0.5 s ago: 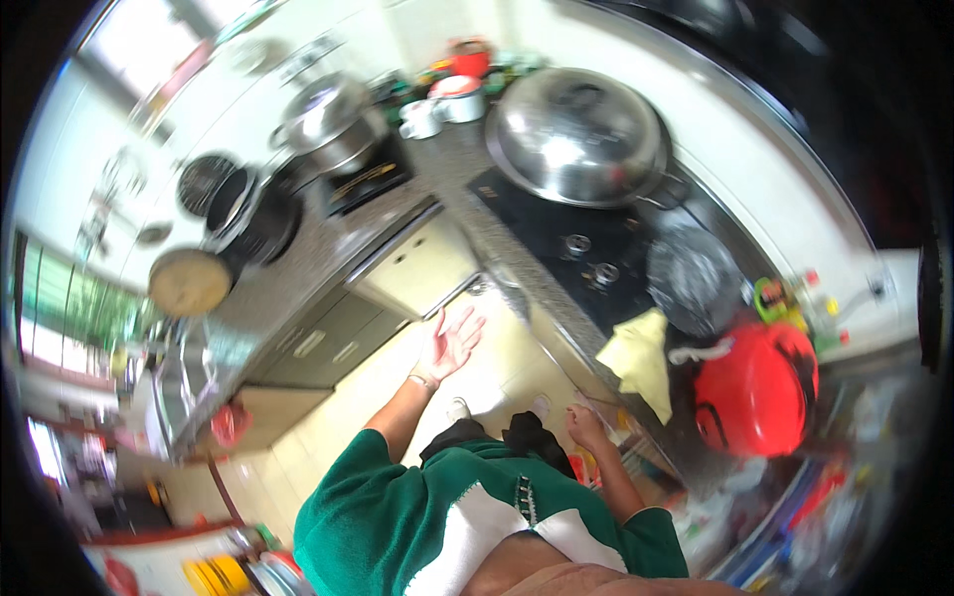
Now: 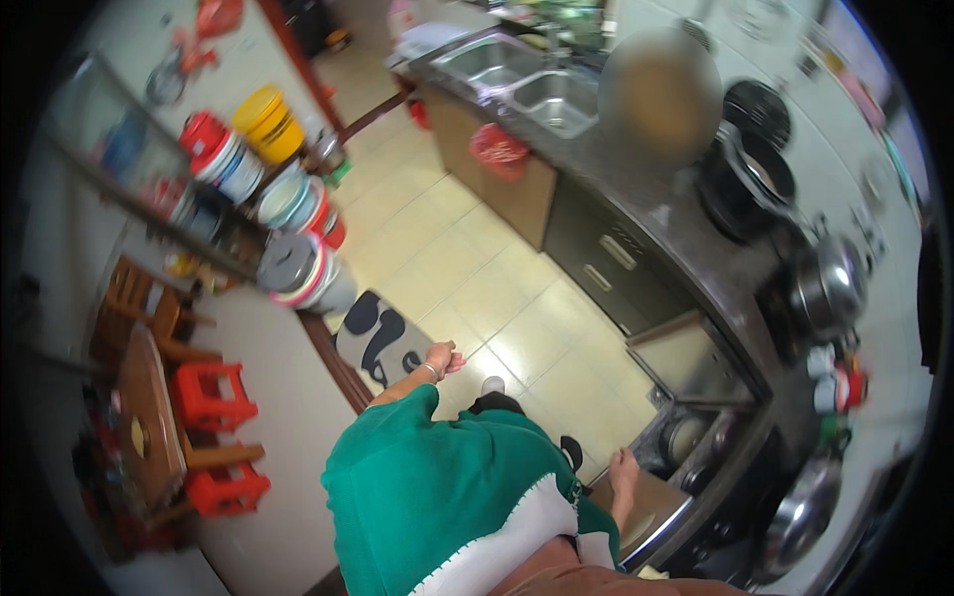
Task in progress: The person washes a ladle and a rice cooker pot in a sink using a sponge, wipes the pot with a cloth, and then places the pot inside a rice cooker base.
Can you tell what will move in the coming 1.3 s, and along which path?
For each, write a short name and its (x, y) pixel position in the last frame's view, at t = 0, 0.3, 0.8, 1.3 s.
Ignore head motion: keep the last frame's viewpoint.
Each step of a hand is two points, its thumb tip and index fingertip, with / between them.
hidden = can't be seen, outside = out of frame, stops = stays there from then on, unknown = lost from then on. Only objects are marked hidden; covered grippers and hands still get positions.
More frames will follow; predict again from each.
left hand: (454, 342)/(458, 348) (395, 376)/(401, 381) (397, 436)/(404, 439) (443, 448)/(452, 446)
right hand: (618, 452)/(620, 448) (515, 345)/(514, 336) (411, 263)/(410, 277) (307, 303)/(307, 311)

